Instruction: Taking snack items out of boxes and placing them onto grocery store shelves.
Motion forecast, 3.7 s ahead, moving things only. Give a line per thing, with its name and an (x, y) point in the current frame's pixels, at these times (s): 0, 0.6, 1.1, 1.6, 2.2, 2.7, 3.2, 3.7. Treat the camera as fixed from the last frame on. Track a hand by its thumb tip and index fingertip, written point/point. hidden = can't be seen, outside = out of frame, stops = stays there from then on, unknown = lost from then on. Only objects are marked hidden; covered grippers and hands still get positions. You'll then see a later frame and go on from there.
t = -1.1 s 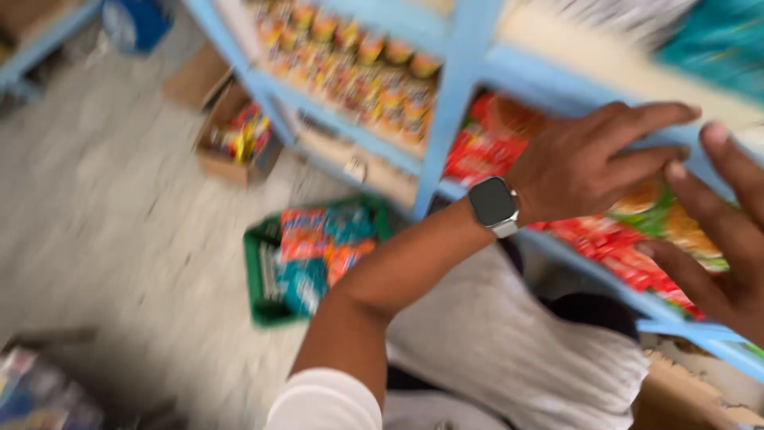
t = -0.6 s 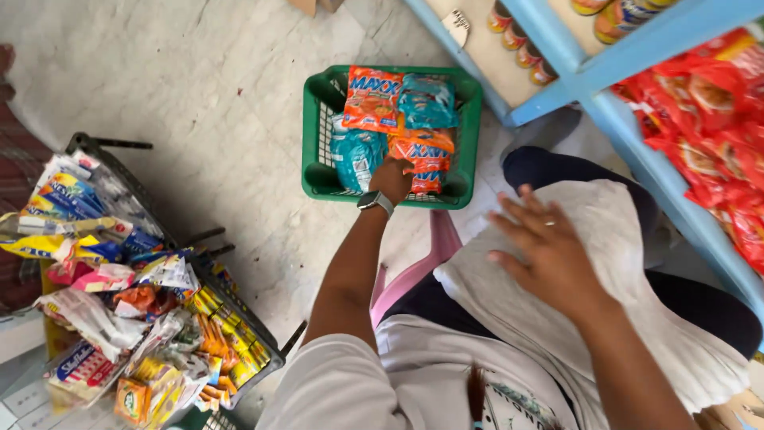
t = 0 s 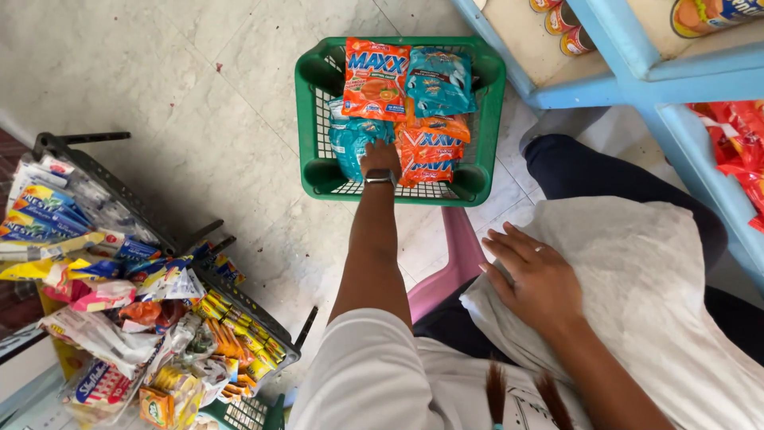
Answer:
teal Dynamite choco mint candy bag: (357, 149) (343, 180) (486, 168) (703, 302) (667, 420) outside hidden hidden
left hand: (393, 160)/(390, 153) (373, 177)/(369, 178) (466, 189)/(452, 183) (626, 285)/(637, 243) (688, 404)/(733, 370) outside unknown
right hand: (487, 266)/(488, 243) (503, 256)/(506, 233) (547, 245)/(538, 225) (713, 328)/(694, 280) (681, 395)/(690, 357) outside unknown

